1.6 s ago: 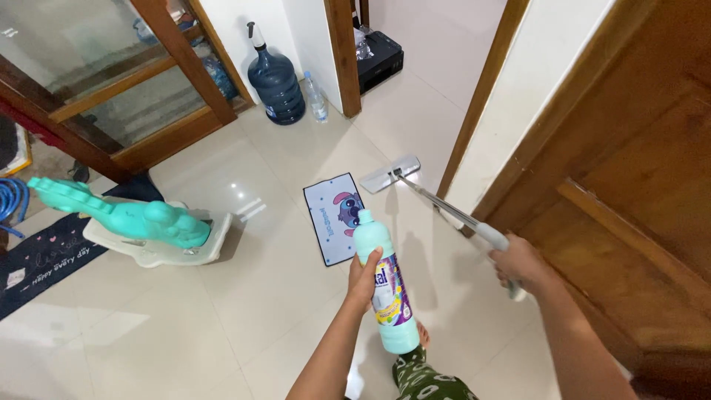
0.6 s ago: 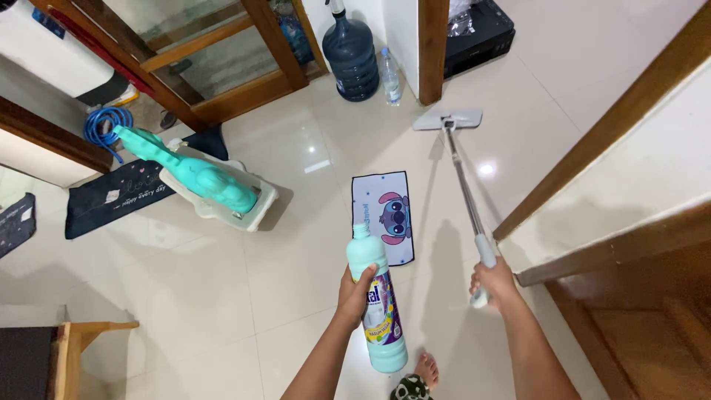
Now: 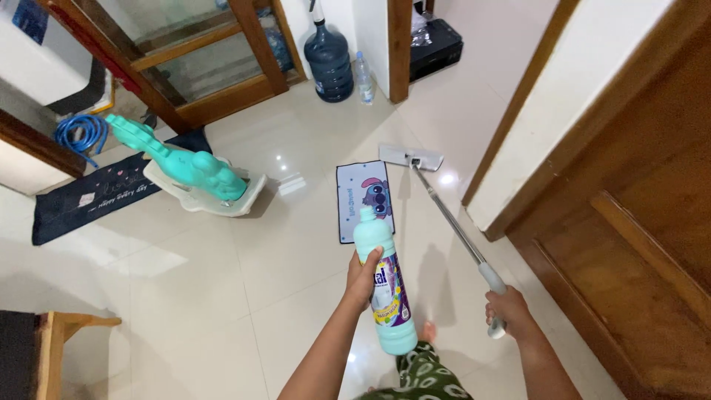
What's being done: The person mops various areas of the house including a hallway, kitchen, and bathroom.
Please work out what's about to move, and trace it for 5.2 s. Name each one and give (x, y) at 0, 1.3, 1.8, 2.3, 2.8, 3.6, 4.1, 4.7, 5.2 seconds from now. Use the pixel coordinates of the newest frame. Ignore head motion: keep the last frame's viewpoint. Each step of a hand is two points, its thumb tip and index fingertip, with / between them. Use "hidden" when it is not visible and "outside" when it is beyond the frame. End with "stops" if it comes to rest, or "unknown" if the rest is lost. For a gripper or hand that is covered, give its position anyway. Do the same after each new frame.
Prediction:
mint-green floor cleaner bottle: (384, 282) (513, 388) (438, 241) (406, 187) (392, 130) (366, 101) (365, 115) (386, 104) (382, 113)
gray flat mop with metal handle: (453, 226) (509, 287) (454, 196) (426, 140) (409, 95) (390, 70) (393, 75) (413, 90) (412, 81)
left hand: (379, 248)/(379, 245) (509, 351)/(489, 332) (435, 212)/(423, 207) (409, 162)/(394, 163) (388, 104)/(378, 112) (366, 77)/(357, 86) (364, 91)/(357, 99) (388, 77)/(379, 86) (381, 90)/(370, 99)
right hand: (488, 295)/(490, 293) (544, 333)/(545, 339) (488, 234)/(489, 238) (452, 172)/(452, 175) (418, 126)/(420, 129) (402, 90)/(404, 92) (402, 104)/(404, 104) (446, 119)/(448, 119) (430, 108)/(434, 111)

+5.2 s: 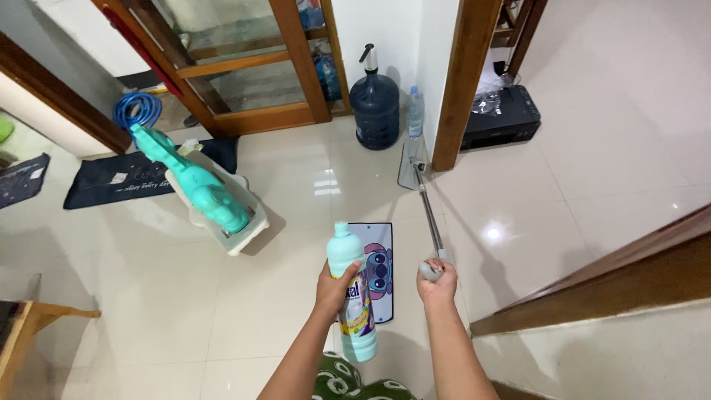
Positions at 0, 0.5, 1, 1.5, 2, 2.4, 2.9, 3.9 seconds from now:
mint-green floor cleaner bottle: (352, 292) (351, 260) (346, 254) (386, 275) (395, 276) (363, 239) (362, 237) outside
gray flat mop with metal handle: (430, 219) (435, 184) (432, 172) (457, 231) (453, 221) (429, 171) (419, 188) (455, 355)
small clear water bottle: (414, 112) (412, 84) (407, 72) (406, 91) stops
left hand: (358, 264)/(349, 259) (355, 232)/(347, 231) (349, 228)/(342, 228) (394, 247)/(386, 243) (406, 248)/(396, 242) (373, 216)/(365, 216) (371, 215)/(365, 212) (376, 394)/(373, 374)
right hand: (441, 263)/(444, 268) (445, 222)/(446, 219) (434, 213)/(437, 213) (478, 295)/(477, 292) (461, 267)/(465, 270) (430, 209)/(433, 210) (421, 239)/(421, 242) outside

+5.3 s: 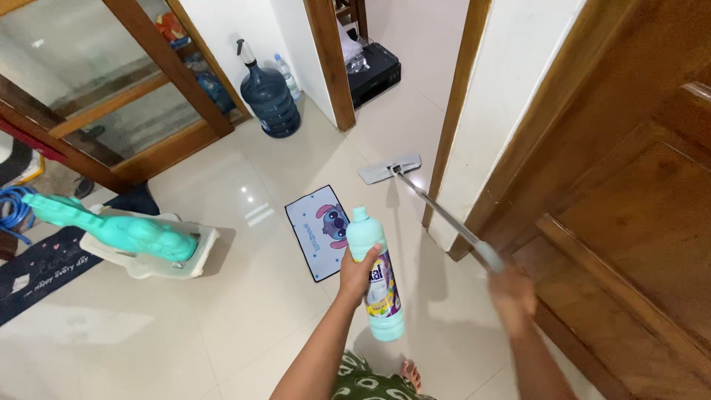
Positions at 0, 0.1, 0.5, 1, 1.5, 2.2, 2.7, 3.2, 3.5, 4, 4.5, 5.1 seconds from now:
mint-green floor cleaner bottle: (375, 274) (375, 280) (296, 335) outside outside outside outside outside outside outside outside outside
gray flat mop with metal handle: (441, 212) (428, 216) (389, 236) (384, 345) (376, 324) outside outside outside outside outside (283, 364) outside
Stitch cartoon floor mat: (321, 232) (321, 232) (321, 232) (321, 232) (321, 232) (321, 232) (321, 232) (321, 232) outside (225, 340) (197, 277) (283, 207)
left hand: (377, 246)/(370, 240) (376, 251)/(371, 244) (296, 301)/(300, 285) (277, 399)/(287, 375) outside outside outside outside outside outside outside outside
right hand: (492, 267)/(499, 277) (464, 268)/(472, 265) (405, 292)/(420, 288) outside (391, 380)/(401, 359) outside outside outside outside outside outside outside

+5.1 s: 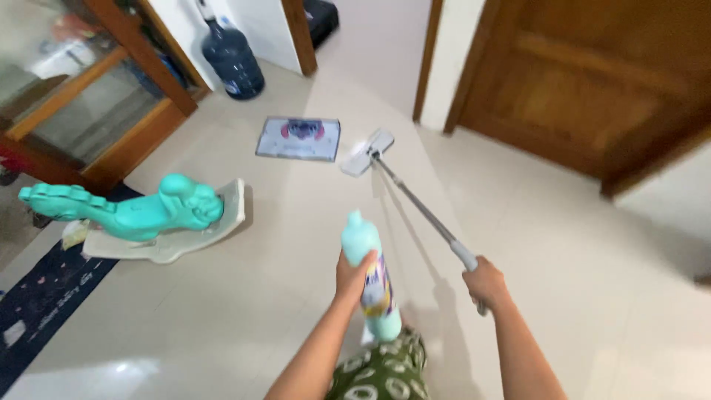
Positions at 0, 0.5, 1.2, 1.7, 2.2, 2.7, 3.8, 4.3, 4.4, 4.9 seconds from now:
mint-green floor cleaner bottle: (371, 277) (318, 349) (172, 353) (87, 341) (124, 241) (136, 179) (9, 229) outside outside outside
gray flat mop with metal handle: (425, 213) (397, 343) (265, 286) (249, 243) (251, 172) (237, 143) (101, 291) (5, 313) outside outside
Stitch cartoon floor mat: (298, 139) (298, 139) (298, 139) (179, 163) (191, 97) (292, 108) stops
left hand: (375, 247)/(365, 236) (324, 322)/(319, 304) (172, 328)/(177, 305) (82, 314)/(92, 295) (124, 219)/(131, 211) (142, 164)/(148, 158) (7, 222)/(46, 216) outside outside outside
right hand: (470, 276)/(472, 269) outside (285, 334)/(287, 331) (259, 290)/(262, 292) (256, 220)/(258, 220) (228, 174)/(228, 177) (57, 315)/(59, 319) outside outside outside

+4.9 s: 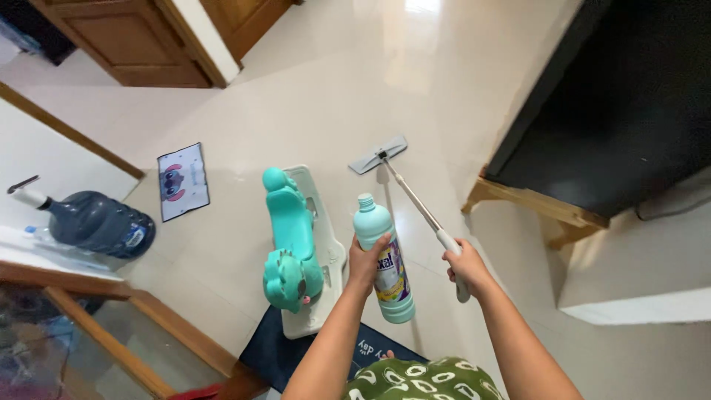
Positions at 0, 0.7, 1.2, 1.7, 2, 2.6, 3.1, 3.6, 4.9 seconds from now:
mint-green floor cleaner bottle: (383, 260) (469, 344) (463, 324) (413, 244) (395, 235) (421, 308) (408, 330) (399, 244) (451, 392)
gray flat mop with metal handle: (423, 210) (546, 316) (535, 302) (436, 191) (420, 183) (488, 288) (460, 310) (464, 201) (508, 381)
left hand: (389, 235)/(379, 228) (481, 321)/(465, 304) (477, 302)/(462, 288) (421, 223)/(413, 217) (404, 215)/(396, 211) (435, 286)/(428, 274) (427, 312)/(420, 296) (414, 227)/(408, 220) (477, 385)/(469, 360)
right hand: (445, 253)/(448, 241) (627, 387)/(623, 384) (586, 361)/(583, 359) (453, 236)/(463, 233) (429, 235)/(438, 233) (517, 373)/(534, 370) (454, 388)/(472, 392) (458, 252)/(472, 255) outside

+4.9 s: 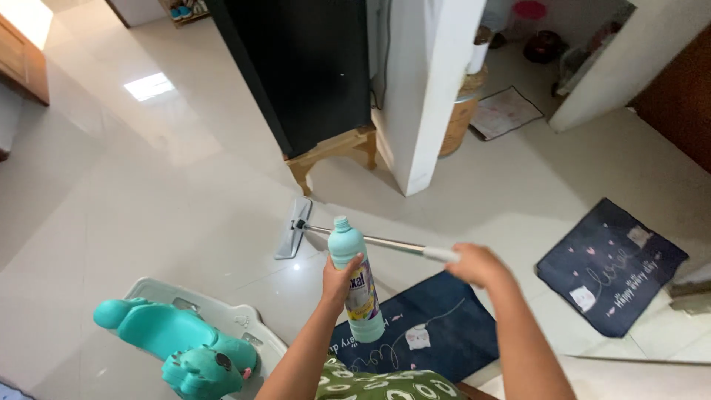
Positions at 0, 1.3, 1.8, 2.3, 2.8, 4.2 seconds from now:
mint-green floor cleaner bottle: (355, 280) (325, 202) (338, 206) (379, 249) (404, 295) (504, 172)
gray flat mop with metal handle: (381, 241) (353, 180) (384, 189) (447, 235) (532, 318) (615, 111)
left hand: (360, 256)/(349, 252) (328, 184)/(323, 183) (348, 190)/(343, 188) (387, 230)/(384, 224) (418, 278)/(414, 266) (521, 157)/(513, 151)
right hand: (447, 269)/(451, 255) (373, 223)/(381, 221) (422, 244)/(432, 250) (515, 305)/(530, 308) outside (669, 125)/(708, 143)

